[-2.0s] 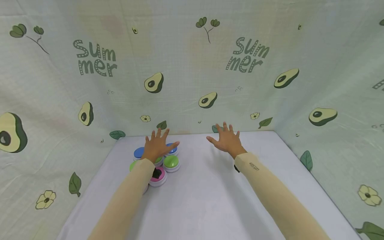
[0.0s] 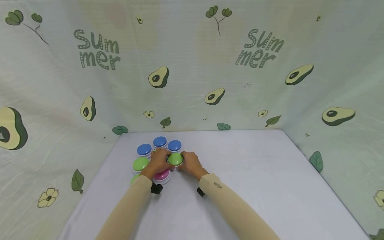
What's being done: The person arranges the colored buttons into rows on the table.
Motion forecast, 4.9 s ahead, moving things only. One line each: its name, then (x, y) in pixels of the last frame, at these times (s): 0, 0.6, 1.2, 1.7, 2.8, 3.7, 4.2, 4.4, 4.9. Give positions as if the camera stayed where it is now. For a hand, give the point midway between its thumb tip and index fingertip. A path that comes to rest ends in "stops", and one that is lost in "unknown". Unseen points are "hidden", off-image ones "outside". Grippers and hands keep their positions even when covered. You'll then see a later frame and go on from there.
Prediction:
green button with white base: (175, 160) (176, 160) (176, 160) (176, 160) (191, 156) (204, 147) (206, 146) stops
left hand: (174, 162) (174, 164) (174, 163) (174, 163) (188, 158) (200, 149) (202, 148) stops
right hand: (178, 164) (178, 164) (179, 165) (179, 164) (194, 159) (208, 150) (211, 149) stops

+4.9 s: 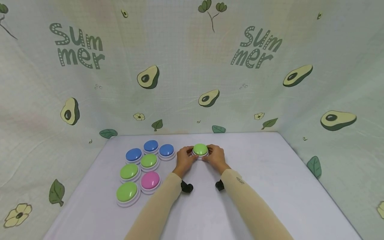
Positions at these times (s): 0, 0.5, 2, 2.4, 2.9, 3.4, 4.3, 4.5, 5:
left hand: (196, 153) (196, 152) (185, 170) (160, 175) (147, 182) (146, 185) (146, 188) (146, 189) (151, 187)
right hand: (206, 153) (206, 154) (202, 158) (179, 166) (157, 180) (152, 185) (152, 187) (153, 187) (158, 186)

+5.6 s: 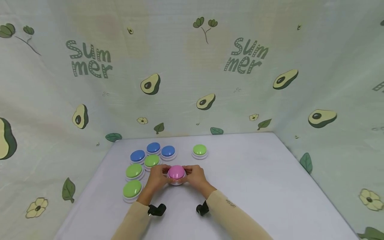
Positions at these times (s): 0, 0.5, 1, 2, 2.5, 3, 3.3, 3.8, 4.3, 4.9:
pink button with white base: (176, 173) (197, 166) (211, 162) (219, 152) stops
left hand: (174, 176) (194, 169) (208, 165) (216, 157) (216, 157) (216, 156) (216, 156) (215, 157) (215, 157) (215, 161)
right hand: (180, 176) (201, 169) (216, 164) (224, 154) stops

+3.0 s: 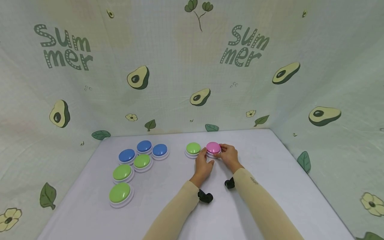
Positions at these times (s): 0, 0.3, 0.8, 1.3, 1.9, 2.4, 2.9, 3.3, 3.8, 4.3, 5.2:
left hand: (211, 156) (211, 156) (210, 157) (210, 157) (210, 161) (199, 172) (155, 181) (124, 184) (112, 196) (111, 199) (111, 200)
right hand: (219, 151) (219, 150) (219, 151) (219, 152) (221, 153) (210, 153) (174, 163) (140, 180) (125, 192) (120, 194) (121, 196)

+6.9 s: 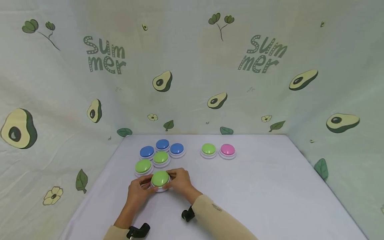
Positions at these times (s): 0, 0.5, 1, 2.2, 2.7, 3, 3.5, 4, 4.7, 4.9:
green button with white base: (160, 180) (178, 175) (198, 170) (236, 164) (245, 160) (248, 157) (248, 153) stops
left hand: (154, 185) (173, 179) (193, 174) (230, 168) (241, 166) (243, 163) (244, 161) stops
right hand: (164, 182) (182, 177) (203, 172) (241, 166) (252, 162) (254, 159) (255, 156) (255, 153) stops

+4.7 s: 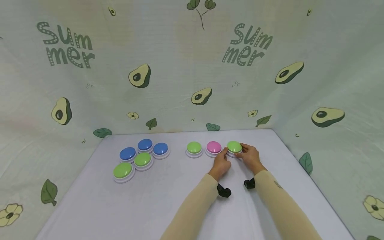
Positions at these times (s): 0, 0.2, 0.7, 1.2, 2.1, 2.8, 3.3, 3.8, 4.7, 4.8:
left hand: (229, 157) (229, 157) (230, 157) (229, 157) (232, 160) (223, 174) (189, 171) (156, 154) stops
right hand: (241, 150) (241, 150) (241, 150) (240, 151) (241, 152) (241, 148) (201, 145) (170, 155) (165, 154) (165, 154)

